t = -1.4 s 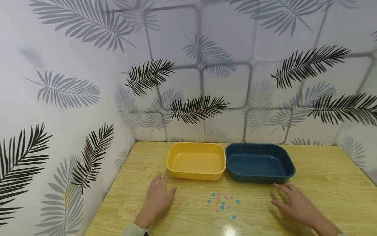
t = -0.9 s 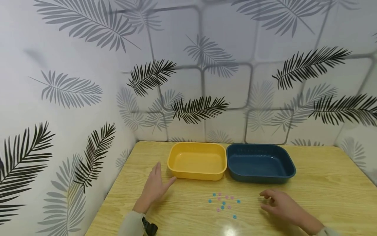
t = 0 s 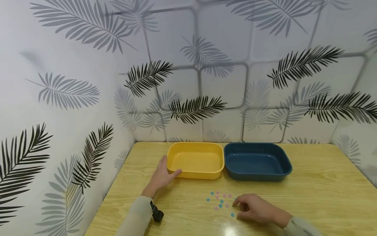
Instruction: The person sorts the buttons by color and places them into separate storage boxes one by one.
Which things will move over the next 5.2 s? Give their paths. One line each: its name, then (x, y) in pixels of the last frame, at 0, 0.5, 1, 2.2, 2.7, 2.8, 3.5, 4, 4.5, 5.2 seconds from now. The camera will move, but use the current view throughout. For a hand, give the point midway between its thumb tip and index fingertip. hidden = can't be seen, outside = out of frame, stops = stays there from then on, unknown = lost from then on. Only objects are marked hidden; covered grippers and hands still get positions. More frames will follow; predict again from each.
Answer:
small blue button: (233, 215) (233, 215) (233, 215) (232, 214) (233, 205) (233, 203) (234, 190) (230, 175) (223, 167) (215, 162)
right hand: (232, 203) (227, 207) (227, 208) (228, 207) (230, 208) (230, 207) (230, 185) (227, 171) (221, 164) (213, 158)

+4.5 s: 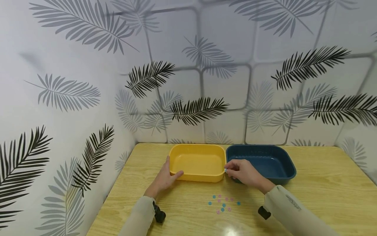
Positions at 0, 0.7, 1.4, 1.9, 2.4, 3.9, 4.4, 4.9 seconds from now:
small blue button: (225, 170) (217, 164) (215, 162) (216, 161) (216, 173) stops
right hand: (223, 166) (215, 160) (214, 159) (213, 157) (216, 156) (240, 197) (237, 198) (236, 198)

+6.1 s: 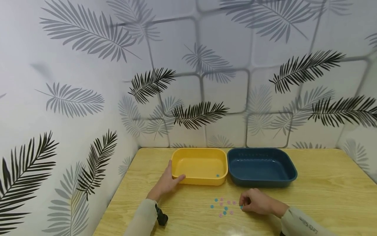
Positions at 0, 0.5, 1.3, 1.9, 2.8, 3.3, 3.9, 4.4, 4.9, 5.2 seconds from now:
small blue button: (242, 207) (242, 207) (242, 204) (239, 192) (228, 177) (222, 171) (221, 167) (220, 164) stops
right hand: (238, 201) (239, 202) (238, 197) (234, 187) (225, 171) (220, 166) (219, 162) (219, 160) stops

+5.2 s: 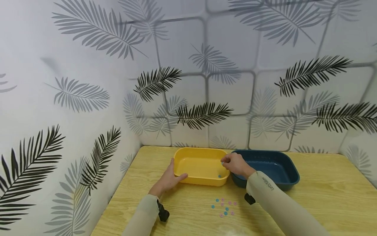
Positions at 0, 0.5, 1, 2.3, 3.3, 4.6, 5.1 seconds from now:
right hand: (221, 159) (221, 157) (223, 160) (226, 201) (225, 202) (225, 202) (226, 198)

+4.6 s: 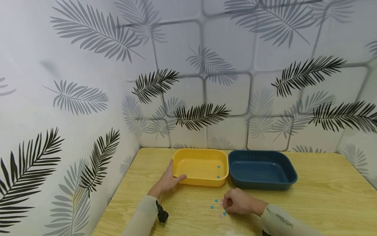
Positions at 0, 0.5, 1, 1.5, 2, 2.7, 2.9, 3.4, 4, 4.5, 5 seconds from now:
small blue button: (225, 209) (225, 207) (227, 199) (229, 191) (229, 184) (224, 178) (223, 176) (220, 173) (216, 171) (216, 168) (215, 165)
right hand: (224, 202) (225, 198) (225, 192) (226, 184) (225, 177) (222, 172) (221, 171) (218, 168) (214, 167) (214, 164) (214, 161)

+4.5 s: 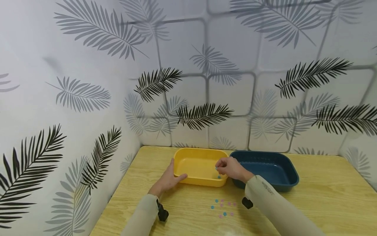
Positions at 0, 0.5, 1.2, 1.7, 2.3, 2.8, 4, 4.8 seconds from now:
right hand: (215, 164) (215, 161) (216, 158) (217, 156) (216, 166) (220, 195) (223, 208) (222, 206)

